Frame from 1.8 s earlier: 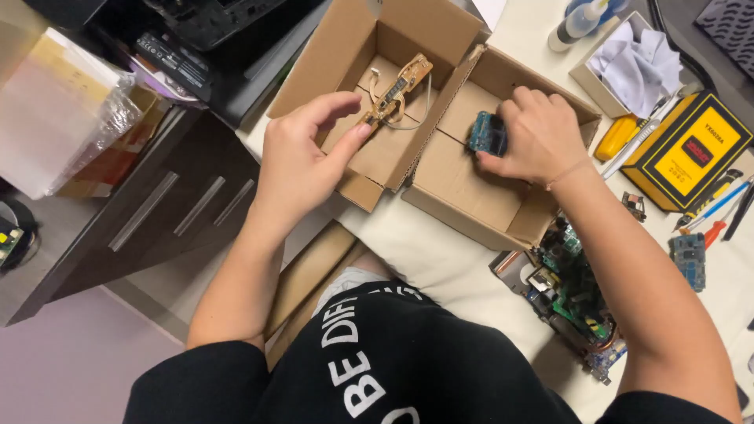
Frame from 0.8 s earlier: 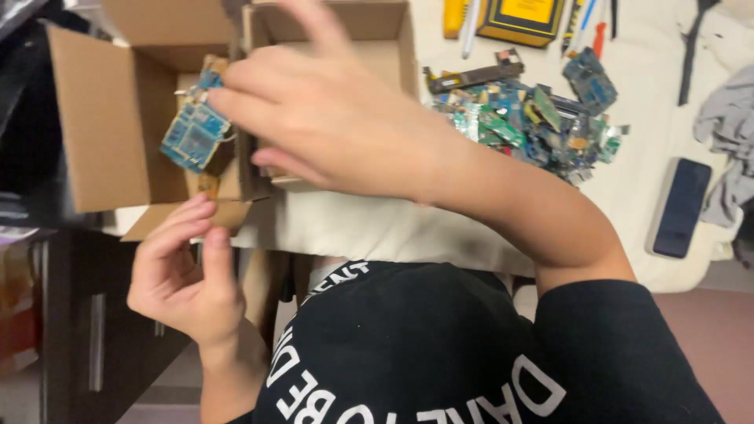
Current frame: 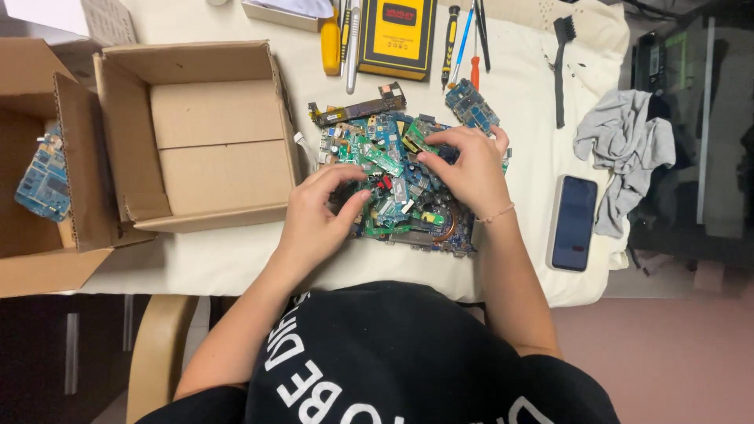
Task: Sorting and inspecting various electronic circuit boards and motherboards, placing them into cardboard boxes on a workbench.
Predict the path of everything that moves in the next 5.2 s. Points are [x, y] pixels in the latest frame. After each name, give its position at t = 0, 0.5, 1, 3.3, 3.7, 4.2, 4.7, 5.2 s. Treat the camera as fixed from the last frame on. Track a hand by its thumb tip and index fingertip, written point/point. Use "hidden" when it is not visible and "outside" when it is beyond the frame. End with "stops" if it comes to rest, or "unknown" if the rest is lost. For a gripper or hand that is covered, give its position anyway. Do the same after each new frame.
small yellow power board: [418, 140] [437, 114] [440, 86] [510, 186] [690, 300] [616, 97] [542, 140] [548, 142]
white cardboard box: hidden hidden hidden hidden [592, 123] [543, 119] [525, 127] [568, 120]
long blue and silver circuit board: [396, 186] [397, 159] [396, 161] [399, 175] stops
left hand: [368, 192]/[368, 176] [391, 173]/[395, 161] [397, 152]/[384, 114] unknown
right hand: [418, 153]/[425, 140] [449, 112]/[455, 103] [476, 83]/[516, 40] [509, 213]/[512, 183] [656, 301]/[670, 285] [646, 104]/[634, 99] [576, 122]/[568, 139] [518, 178]/[515, 156]

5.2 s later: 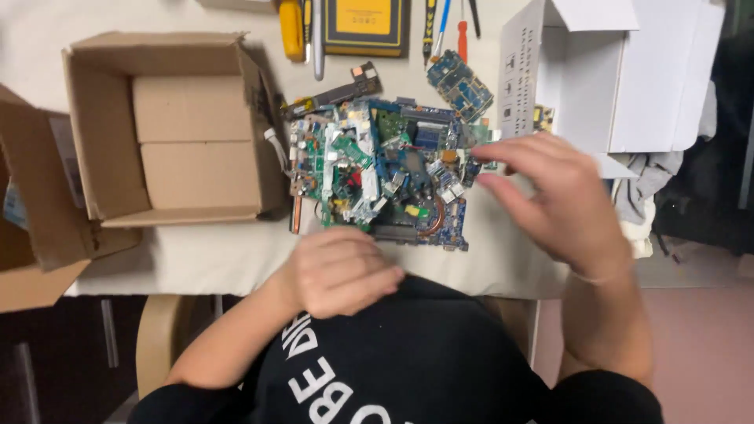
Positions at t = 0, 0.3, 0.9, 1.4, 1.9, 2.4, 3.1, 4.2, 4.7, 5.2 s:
white cardboard box: [577, 88] [577, 88] [577, 88] [577, 88] [577, 88] [577, 88] [577, 88] [577, 88] [577, 88] [595, 83]
blue L-shaped circuit board: hidden hidden [453, 71] [382, 140] [320, 215] outside [25, 181] outside stops
small green circuit board: hidden [340, 155] [340, 155] [340, 155] hidden hidden hidden [335, 162] [567, 105] [609, 73]
left hand: [402, 281]/[400, 275] [292, 293]/[299, 275] [302, 227]/[305, 207] [277, 155]/[284, 130] [233, 242]/[242, 220] outside [15, 248]/[0, 243] [321, 173]/[326, 144] [314, 169]/[314, 151] [313, 179]/[314, 164]
right hand: [479, 180]/[475, 153] [418, 184]/[415, 171] [483, 97]/[481, 92] [429, 133]/[429, 134] [336, 185]/[332, 184] [281, 238]/[272, 202] [273, 246]/[267, 219] [346, 178]/[351, 169] [567, 123]/[575, 124] [641, 77]/[641, 100]

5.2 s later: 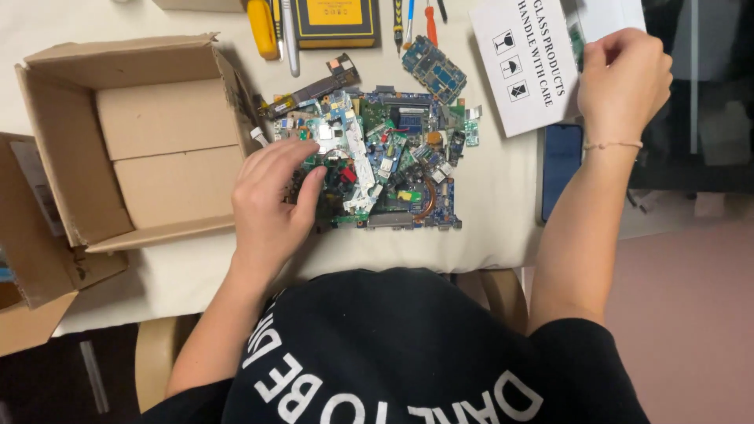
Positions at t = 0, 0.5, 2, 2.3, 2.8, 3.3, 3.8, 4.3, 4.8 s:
white cardboard box: [554, 59] [538, 41] [531, 48] stops
long blue and silver circuit board: [359, 163] [359, 163] [121, 236] outside [4, 229] [8, 217] stops
dark green irregular circuit board: hidden hidden hidden hidden hidden hidden [319, 192] [329, 208] [254, 188]
left hand: [319, 166]/[318, 151] [360, 217]/[343, 189] [74, 337]/[80, 333] outside [10, 272]/outside [289, 219]/[282, 195] [290, 216]/[274, 183] [297, 233]/[305, 230] [241, 240]/[243, 236]
right hand: [605, 45]/[607, 65] [515, 104]/[511, 100] [273, 234]/[263, 182] [265, 249]/[251, 214] [339, 193]/[335, 170] [344, 143]/[356, 119] [348, 167]/[351, 153] [353, 200]/[354, 191] [362, 212]/[365, 185]

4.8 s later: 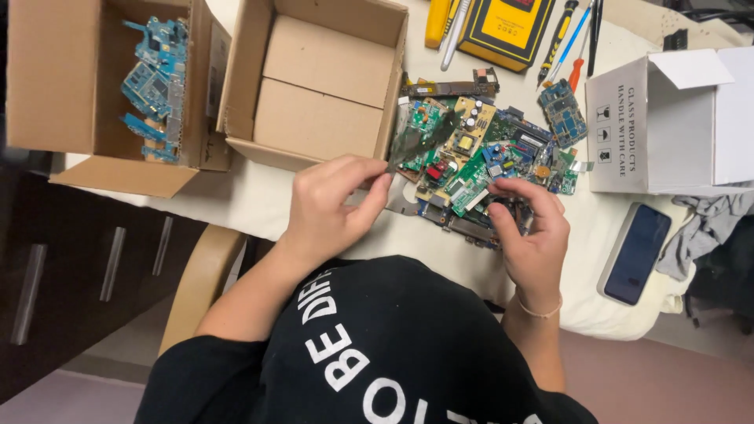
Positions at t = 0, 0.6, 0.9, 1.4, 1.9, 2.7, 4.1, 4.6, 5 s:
dark green irregular circuit board: [421, 141] [85, 98] [165, 75] [158, 75] stops
long green board with white connector: [469, 183] [469, 183] [469, 183] [474, 183] [510, 153] [480, 152] [169, 84] stops
narrow green circuit board: hidden hidden hidden hidden hidden hidden [469, 167] [446, 188] [452, 188]
left hand: [386, 182]/[392, 178] [48, 91]/[50, 89] [134, 101]/[127, 100] [455, 208]/[461, 193] [487, 197]/[492, 162] [432, 187]/[438, 168] [441, 199]/[446, 190] [433, 192]/[435, 179] [438, 191]/[447, 180]
right hand: [489, 203]/[499, 182] [469, 196]/[474, 181] [496, 194]/[502, 179] [481, 207]/[477, 195] [532, 149]/[552, 144] [481, 177]/[493, 159] [481, 182]/[476, 181] [477, 174]/[476, 175] [448, 188]/[454, 178]

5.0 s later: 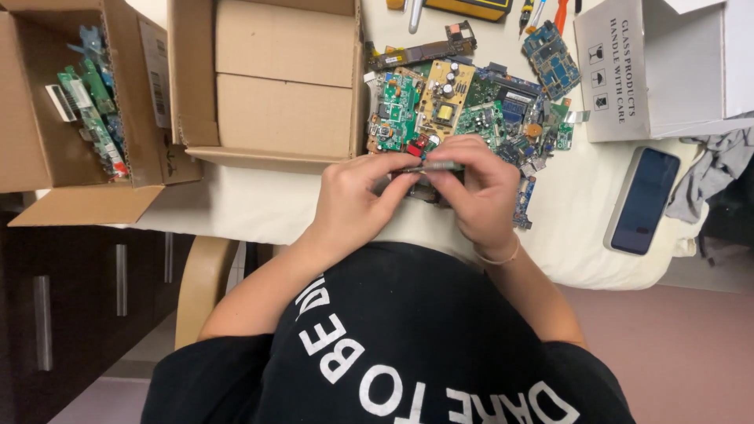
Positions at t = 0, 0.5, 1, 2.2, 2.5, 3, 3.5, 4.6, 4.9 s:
narrow green circuit board: [430, 167] [21, 134] hidden hidden hidden hidden hidden [82, 95] [82, 95]
small dark board with yellow component: hidden hidden hidden [737, 88] [669, 99] hidden hidden hidden hidden
square green circuit board: [481, 122] [481, 122] [481, 122] [481, 122] [481, 122] [481, 122] [483, 141] [367, 85] [285, 43]
left hand: [413, 175]/[420, 162] [36, 167]/[38, 168] [131, 91]/[104, 83] [472, 174]/[467, 177] [495, 155]/[488, 161] [465, 166]/[463, 164] [442, 181]/[443, 176] [299, 159]/[301, 147] [232, 185]/[236, 175]
right hand: [424, 170]/[429, 158] [349, 206]/[350, 195] [376, 212]/[380, 198] outside [702, 91]/[696, 93] [513, 185]/[525, 161] [499, 172]/[502, 157] [405, 136]/[409, 121] [303, 58]/[306, 46]

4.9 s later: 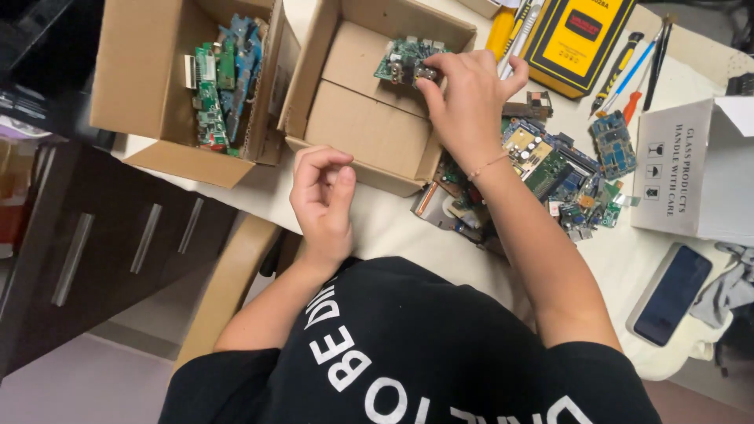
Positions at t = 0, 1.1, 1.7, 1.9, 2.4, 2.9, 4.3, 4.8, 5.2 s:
long yellow power board: [522, 150] [512, 168] [536, 174] [547, 167] [577, 161] [596, 148] [337, 62] [345, 65] [345, 65]
small board with red component: hidden [486, 190] [508, 200] [508, 200] [508, 200] [508, 200] [508, 200] [508, 200] [509, 193]
left hand: [348, 167]/[349, 160] [479, 206]/[481, 179] [488, 211]/[478, 166] [486, 209]/[485, 172] [514, 206]/[516, 190] [514, 172]/[513, 143] [311, 91]/[325, 103] [364, 117]/[367, 77] [487, 192]/[497, 173]
right hand: [420, 78]/[426, 69] [546, 149]/[550, 148] [599, 168]/[593, 165] [610, 167]/[605, 163] [648, 171]/[643, 177] [651, 173]/[650, 175] [374, 37]/[380, 54] [563, 155]/[563, 143] [500, 204]/[512, 186]

